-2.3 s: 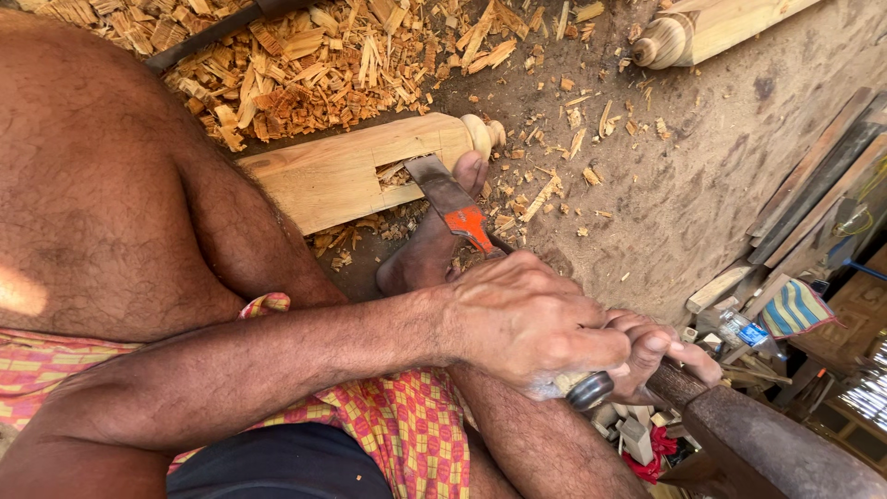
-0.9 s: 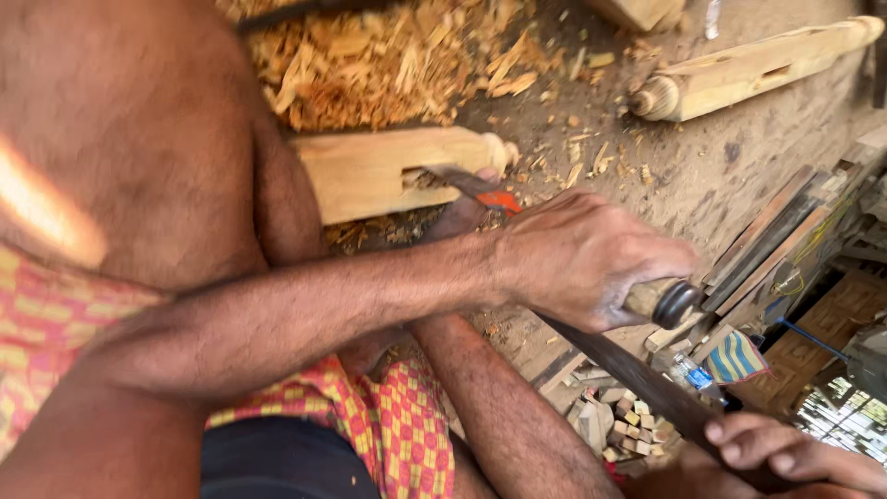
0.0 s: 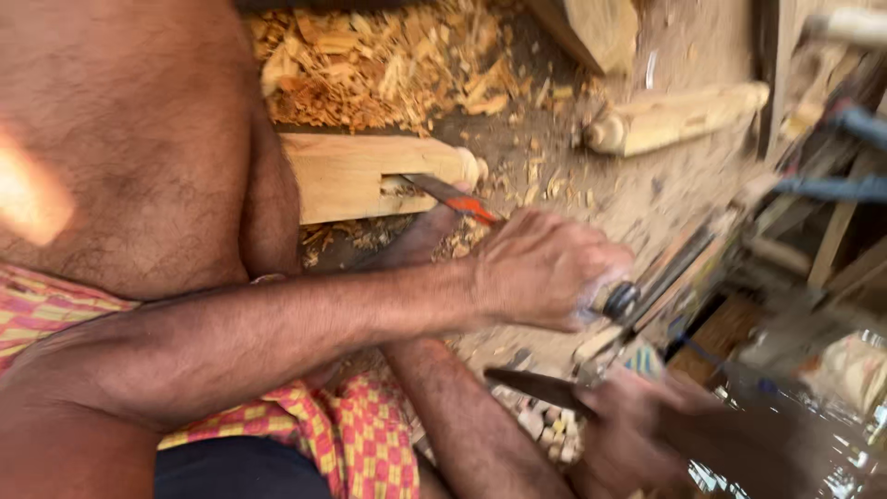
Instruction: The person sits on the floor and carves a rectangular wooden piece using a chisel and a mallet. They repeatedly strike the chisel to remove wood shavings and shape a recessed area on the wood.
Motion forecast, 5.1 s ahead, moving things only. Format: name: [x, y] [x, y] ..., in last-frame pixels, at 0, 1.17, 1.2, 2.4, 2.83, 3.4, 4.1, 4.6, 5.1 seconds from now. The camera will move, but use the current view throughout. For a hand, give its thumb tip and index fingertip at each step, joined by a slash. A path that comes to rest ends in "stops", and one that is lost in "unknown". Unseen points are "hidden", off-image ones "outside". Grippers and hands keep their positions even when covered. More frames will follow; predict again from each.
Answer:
chisel with orange-marked blade and metal-capped handle: [491, 219] [472, 201] [475, 195] [551, 227] [478, 261] [461, 229] [432, 177] [437, 114] [279, 8]
metal adze hammer with dark wooden handle: [638, 416] [614, 386] [613, 387] [557, 374] [531, 352] [424, 228] [462, 311] [511, 346] [527, 409]
left hand: [597, 293]/[603, 272] [588, 283]/[578, 271] [618, 273]/[593, 260] [591, 277]/[554, 255] [501, 291]/[506, 265] [457, 274]/[499, 265] [471, 252]/[452, 244] [552, 60]/[509, 65] [410, 122]/[422, 85]
right hand: [658, 381]/[658, 381] [598, 342]/[617, 357] [597, 342]/[616, 357] [376, 213]/[386, 213] [371, 194]/[378, 190] [367, 196]/[372, 188] [400, 183]/[403, 167] [419, 194]/[440, 162] [451, 202]/[431, 180]

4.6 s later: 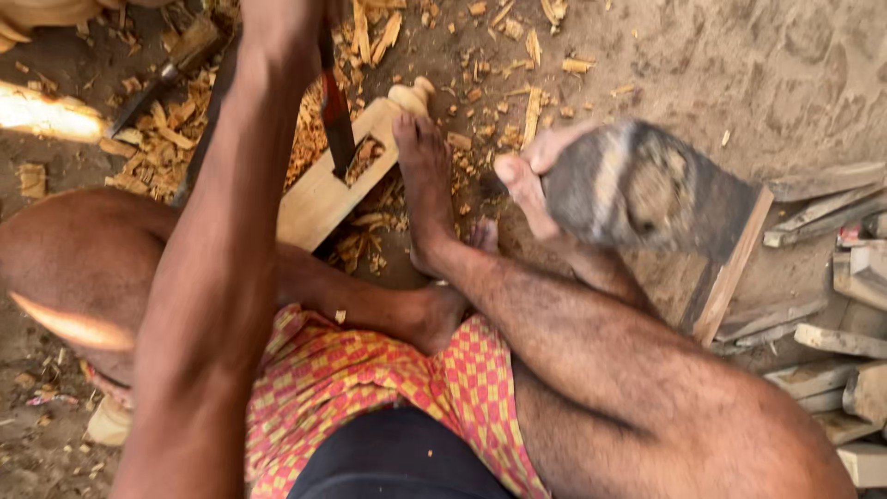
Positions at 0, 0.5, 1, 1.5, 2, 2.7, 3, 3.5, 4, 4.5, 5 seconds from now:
chisel with orange-marked blade and metal-capped handle: [330, 83] [221, 130] [243, 181] [258, 207] [245, 136] [300, 20] [323, 99] [303, 95] [309, 91] [235, 117] [320, 120]
metal adze hammer with dark wooden handle: [624, 187] [670, 237] [685, 223] [673, 207] [676, 225] [714, 196] [742, 194] [754, 187] [748, 180] [745, 190] [746, 187]
left hand: outside [353, 104]/[344, 70] [368, 254]/[372, 211] [377, 277]/[372, 236] [385, 119]/[356, 68] [396, 60]/[374, 16] [387, 117]/[337, 127] [361, 101]/[312, 125] [365, 101]/[320, 126] [313, 128]/[280, 151] [384, 160]/[344, 146]
right hand: [404, 142]/[403, 104] [409, 126]/[421, 122] [394, 154]/[423, 137] [396, 150]/[424, 122] [428, 119]/[448, 124] [390, 173]/[401, 146] [381, 181]/[391, 155] [382, 188]/[390, 162] [380, 197]/[387, 172] [380, 202]/[386, 179] [379, 207]/[384, 188]

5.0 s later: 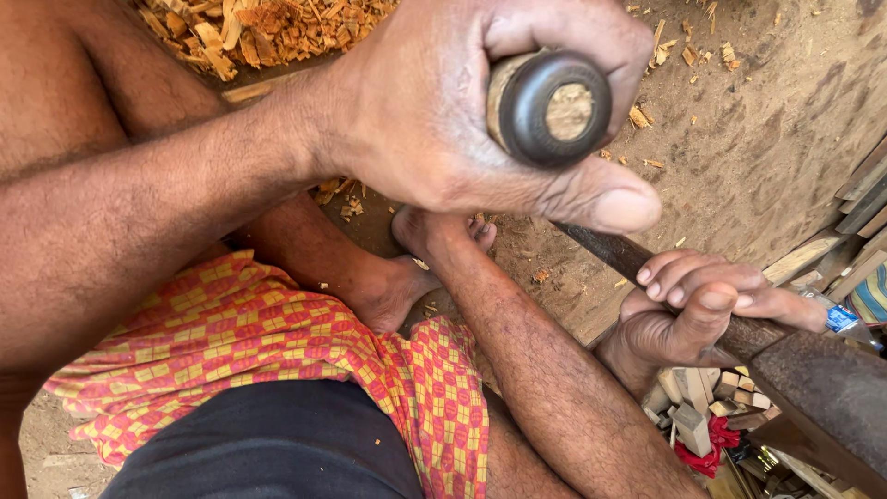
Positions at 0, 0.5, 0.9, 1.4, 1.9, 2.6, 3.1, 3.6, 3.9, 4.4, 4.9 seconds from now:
chisel with orange-marked blade and metal-capped handle: [547, 108] [621, 108] [597, 160] hidden hidden hidden [461, 149] [443, 198] [488, 178] [511, 60] [491, 87]
metal adze hammer with dark wooden handle: [748, 340] [772, 272] [771, 165] [659, 135] [636, 154] [629, 151] [706, 245] [689, 270] [728, 313] [748, 346] [771, 364]
left hand: [612, 223]/[545, 153] [681, 214]/[637, 132] [626, 220]/[591, 179] [595, 197]/[644, 98] [567, 175]/[632, 102] [542, 176]/[596, 134] [538, 178]/[473, 155] [495, 326]/[487, 302] [528, 239]/[535, 188] [618, 141]/[531, 121] [609, 147]/[502, 125]
right hand: [404, 151]/[412, 127] [405, 150]/[411, 127] [406, 157]/[413, 142] [558, 115]/[569, 83] [594, 186]/[613, 154] [586, 196]/[604, 170] [648, 180]/[679, 198] [632, 196]/[667, 216] [696, 249]/[722, 272] [732, 282]/[749, 311] [755, 306]/[764, 332]

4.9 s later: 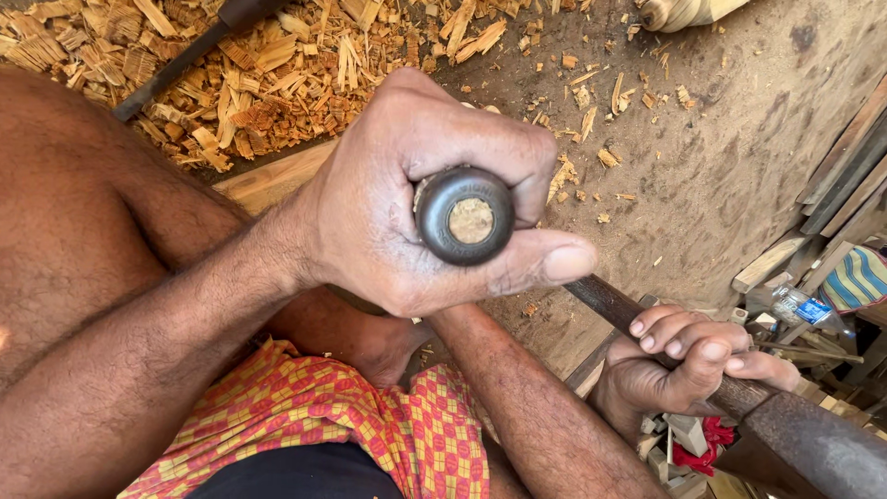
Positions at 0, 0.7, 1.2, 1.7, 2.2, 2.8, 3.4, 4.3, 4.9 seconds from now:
chisel with orange-marked blade and metal-capped handle: [463, 215] [466, 212] [576, 229] [596, 218] [629, 212] [614, 201] [521, 223] [455, 254] [448, 261]
metal adze hammer with dark wooden handle: [741, 395] [741, 391] [730, 363] [817, 308] [812, 344] [875, 274] [698, 335] [727, 379] [733, 385]
left hand: [570, 266]/[476, 246] [571, 262]/[467, 245] [645, 289]/[543, 242] [610, 269]/[581, 233] [649, 265]/[604, 233] [602, 251]/[578, 217] [522, 238]/[512, 227] [533, 355]/[556, 354] [553, 369]/[578, 363]
right hand: [722, 342]/[733, 363] [709, 337]/[720, 357] [425, 212]/[431, 211] [404, 213]/[410, 206] [409, 210]/[420, 198] [403, 214]/[419, 199] [642, 287]/[683, 296] [696, 323]/[724, 343] [708, 329]/[728, 352]

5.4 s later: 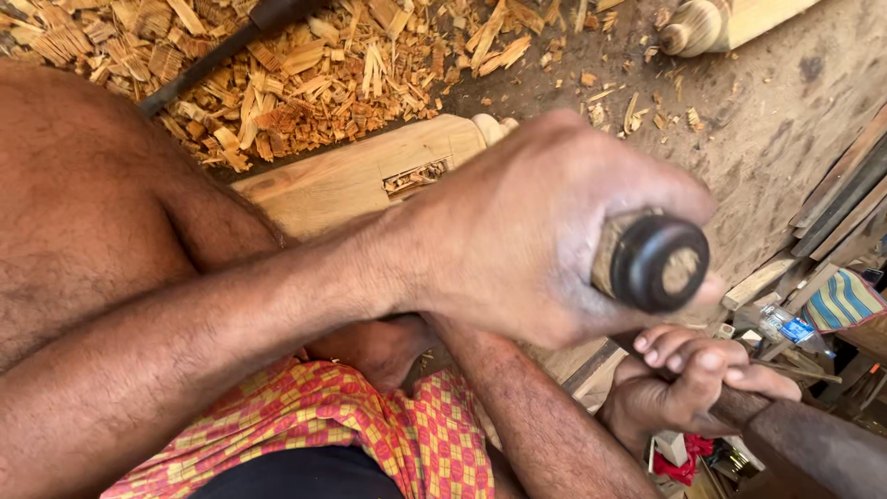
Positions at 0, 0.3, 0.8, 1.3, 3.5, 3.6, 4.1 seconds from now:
chisel with orange-marked blade and metal-capped handle: [640, 258] [628, 256] [619, 245] [627, 250] [434, 181] [451, 273] [442, 260]
metal adze hammer with dark wooden handle: [741, 409] [740, 413] [729, 397] [733, 392] [734, 347] [701, 357] [713, 358]
left hand: [691, 307]/[676, 268] [623, 298]/[645, 255] [669, 294]/[643, 265] [655, 306]/[635, 266] [565, 168]/[554, 157] [545, 352]/[536, 340] [489, 357]/[512, 351]
right hand: [720, 353]/[739, 375] [719, 357]/[736, 378] [706, 342]/[730, 366] [697, 340]/[726, 357] [654, 297]/[682, 307] [665, 309]/[710, 328] [680, 308]/[705, 327]

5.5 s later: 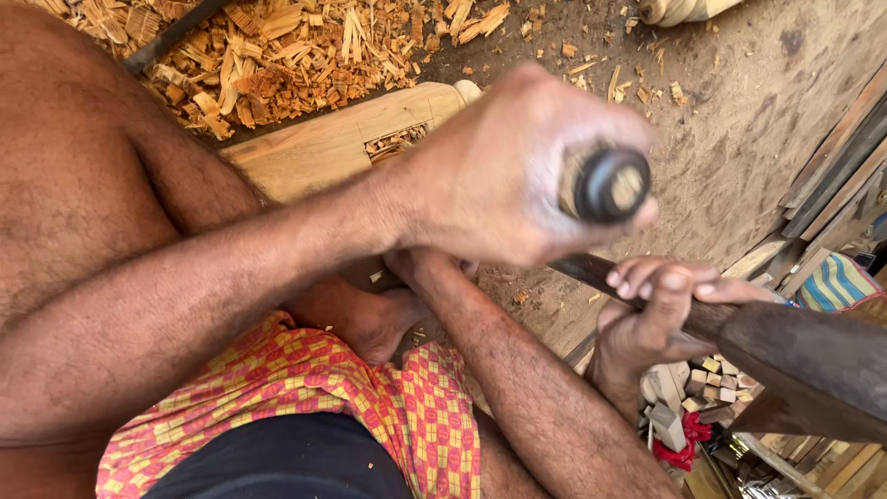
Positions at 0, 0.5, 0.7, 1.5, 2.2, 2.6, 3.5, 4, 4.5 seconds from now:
chisel with orange-marked blade and metal-capped handle: [601, 183] [602, 164] [620, 181] [558, 188] [638, 93] [390, 60] [395, 197] [416, 189] [572, 189]
metal adze hammer with dark wooden handle: [714, 322] [697, 319] [714, 314] [675, 256] [732, 288] [696, 307] [691, 361] [690, 356] [815, 335]
left hand: [659, 221]/[626, 195] [626, 214]/[580, 178] [662, 231]/[619, 195] [573, 228]/[574, 204] [634, 165]/[595, 142] [414, 222]/[442, 202] [516, 216]/[427, 220] [534, 202]/[451, 211] [632, 211]/[566, 198]
right hand: [680, 278]/[714, 292] [661, 267]/[700, 285] [678, 269]/[730, 275] [595, 274]/[637, 250] [645, 234]/[664, 237] [666, 259]/[690, 276] [674, 317]/[694, 329] [667, 310]/[691, 322] [454, 207]/[460, 200]

